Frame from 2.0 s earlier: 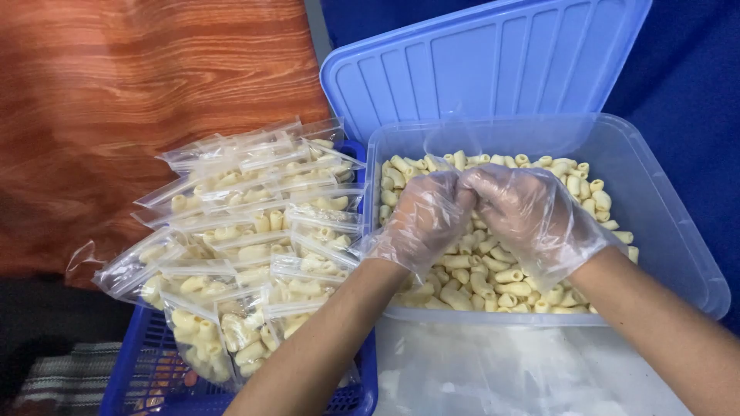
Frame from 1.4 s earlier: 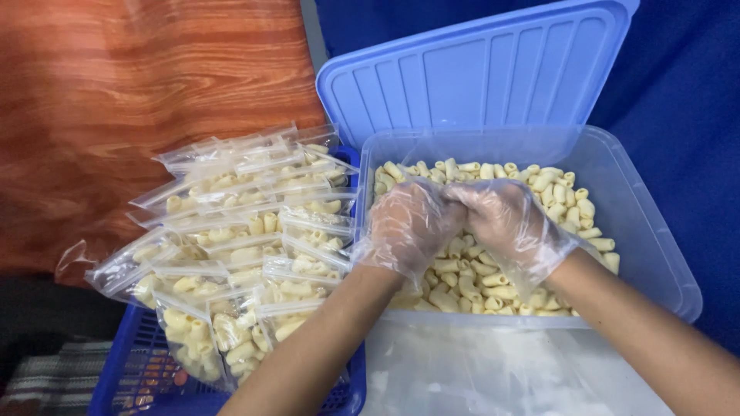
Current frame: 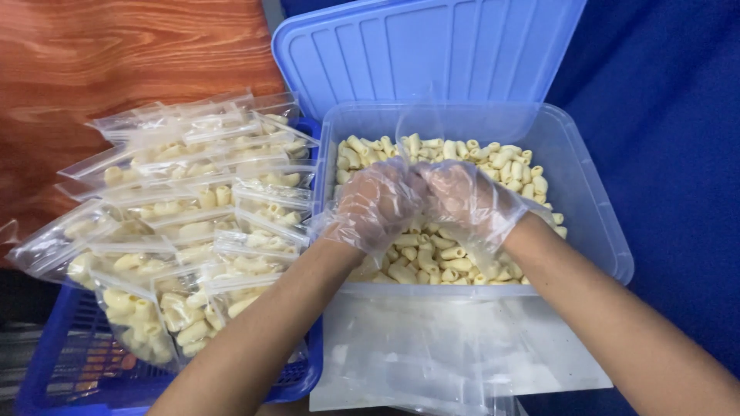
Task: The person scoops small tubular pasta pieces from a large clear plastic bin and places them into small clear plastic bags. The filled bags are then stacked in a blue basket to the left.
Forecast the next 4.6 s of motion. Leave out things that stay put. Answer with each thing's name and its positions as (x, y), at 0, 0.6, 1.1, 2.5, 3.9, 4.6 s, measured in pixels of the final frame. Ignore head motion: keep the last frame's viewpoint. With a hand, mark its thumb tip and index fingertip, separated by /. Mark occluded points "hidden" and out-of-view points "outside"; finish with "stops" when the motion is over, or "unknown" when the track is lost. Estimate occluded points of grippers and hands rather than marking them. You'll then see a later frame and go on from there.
small clear zip bag: (425, 144) (445, 146) (431, 138) (451, 166) (447, 151) (439, 167)
left hand: (405, 196)/(401, 202) (411, 205)/(401, 214) (412, 188)/(399, 205) (434, 208)/(445, 135) (424, 165)/(413, 107) (419, 194)/(463, 134)
right hand: (421, 174)/(417, 188) (429, 180)/(441, 182) (427, 171)/(424, 161) (446, 181)/(452, 168) (440, 214)/(432, 131) (438, 233)/(427, 191)

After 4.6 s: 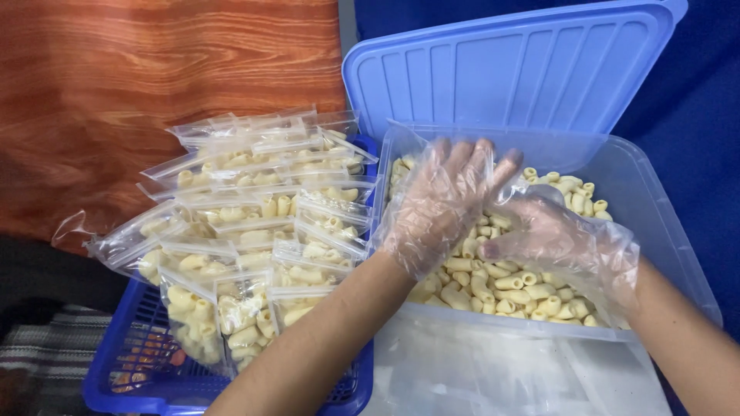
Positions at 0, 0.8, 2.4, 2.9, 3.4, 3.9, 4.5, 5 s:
small clear zip bag: (486, 185) (488, 183) (487, 191) (480, 189) (473, 192) (473, 208) stops
handful of tubular pasta: hidden hidden (517, 166) (505, 170) (485, 177) (505, 183) (506, 188) (520, 168)
left hand: (463, 211)/(513, 154) (499, 241)/(478, 146) (522, 222)/(475, 163) (510, 216)/(466, 154) (475, 156)/(459, 145) (473, 166)/(460, 172) (479, 172)/(472, 177) (477, 160)/(469, 171)
right hand: (481, 251)/(469, 208) (517, 183)/(520, 162) (504, 183)/(507, 152) (510, 166)/(495, 157) (516, 179)/(493, 169) (558, 155)/(490, 166) (540, 157)/(521, 126) (524, 168)/(518, 141)

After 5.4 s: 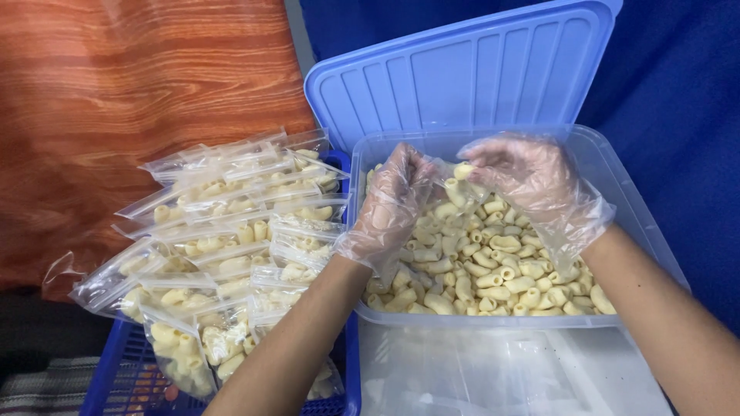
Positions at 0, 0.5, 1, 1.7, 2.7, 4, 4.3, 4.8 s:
small clear zip bag: (437, 217) (431, 210) (440, 203) (440, 221) (452, 202) (456, 180) (462, 186) (449, 182)
handful of tubular pasta: (462, 177) (452, 181) (435, 229) (438, 238) (443, 229) hidden hidden hidden
left hand: (435, 166)/(430, 176) (435, 156)/(431, 166) (465, 192)/(454, 174) (461, 206)/(447, 193) (442, 196)/(444, 209) (474, 226)/(447, 122) (471, 230)/(458, 138) (469, 213)/(434, 135)
right hand: (465, 175)/(463, 157) (459, 189)/(463, 162) (463, 211)/(462, 200) (461, 186)/(464, 174) (520, 151)/(488, 160) (479, 180)/(466, 175) (463, 205)/(454, 189) (480, 161)/(475, 147)

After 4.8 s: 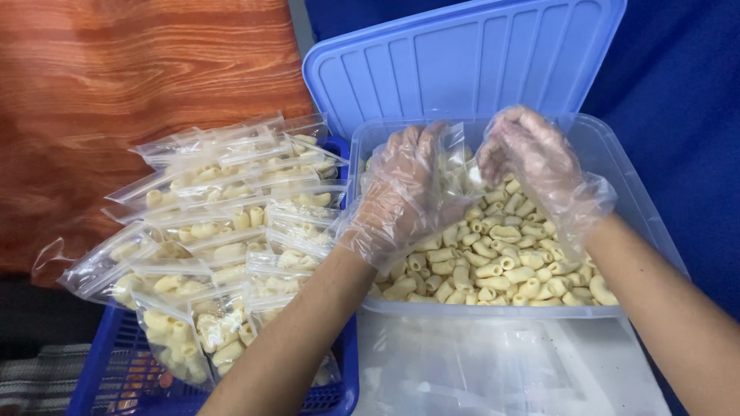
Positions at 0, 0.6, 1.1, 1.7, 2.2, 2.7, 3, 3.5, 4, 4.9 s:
small clear zip bag: (456, 173) (458, 176) (453, 172) (445, 171) (446, 169) (449, 172) (452, 174) (448, 176) (431, 182) (434, 188)
handful of tubular pasta: hidden hidden (492, 162) (483, 155) (481, 158) (481, 158) (484, 156) (468, 174) (458, 164) (471, 151)
left hand: (475, 206)/(441, 124) (476, 224)/(451, 141) (477, 210)/(440, 124) (470, 207)/(427, 123) (465, 209)/(423, 125) (466, 215)/(430, 127) (480, 219)/(428, 118) (486, 211)/(436, 126) (472, 168)/(436, 149) (427, 155)/(401, 171)
right hand: (487, 152)/(483, 138) (460, 202)/(445, 176) (469, 173)/(464, 157) (467, 155)/(477, 140) (462, 162)/(471, 147) (466, 163)/(473, 148) (467, 159)/(479, 139) (463, 177)/(472, 159) (466, 165)/(459, 148) (470, 174)/(480, 139)

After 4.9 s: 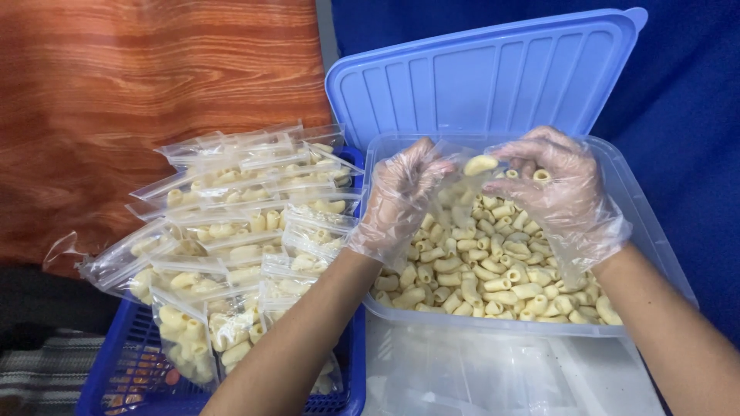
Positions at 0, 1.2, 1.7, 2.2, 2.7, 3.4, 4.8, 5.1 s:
small clear zip bag: (449, 202) (453, 205) (460, 206) (443, 184) (438, 181) (444, 190) (439, 191) (435, 192)
handful of tubular pasta: (486, 168) (464, 202) (456, 188) (447, 173) (444, 171) (446, 183) hidden (463, 156)
left hand: (443, 169)/(418, 184) (430, 181)/(432, 186) (478, 191)/(474, 181) (467, 172)/(456, 162) (470, 181)/(453, 161) (470, 198)/(446, 159) (438, 181)/(437, 160) (431, 153)/(425, 162)
right hand: (483, 189)/(495, 156) (470, 205)/(460, 170) (481, 197)/(481, 193) (464, 173)/(456, 164) (460, 161)/(462, 165) (460, 174)/(472, 155) (462, 170)/(469, 158) (457, 181)/(463, 144)

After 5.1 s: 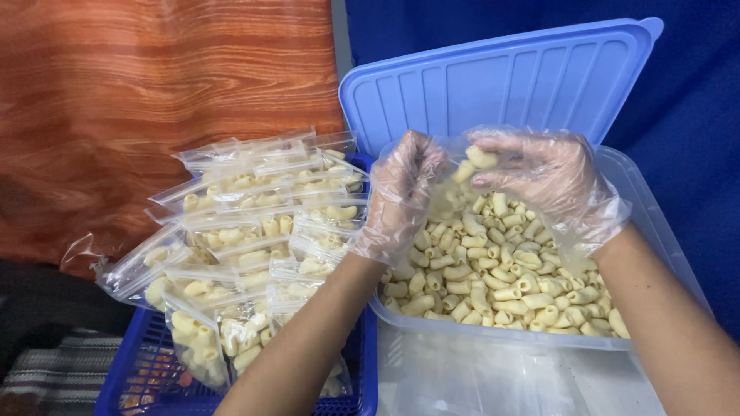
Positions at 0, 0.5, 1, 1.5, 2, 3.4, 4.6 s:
small clear zip bag: (449, 194) (457, 195) (450, 198) (464, 192) (468, 181) (472, 178) (463, 185)
handful of tubular pasta: (478, 159) (462, 195) (450, 214) (461, 216) (460, 205) (465, 200) (464, 216)
left hand: (445, 156)/(439, 165) (450, 155)/(452, 165) (468, 167)/(462, 159) (482, 186)/(475, 171) (487, 196)/(481, 189) (485, 223)/(471, 206) (483, 206)/(472, 197)
right hand: (471, 184)/(478, 148) (473, 177)/(476, 170) (474, 165)/(480, 156) (496, 140)/(498, 137) (507, 133)/(513, 131) (508, 124)/(514, 127) (500, 138)/(503, 135)

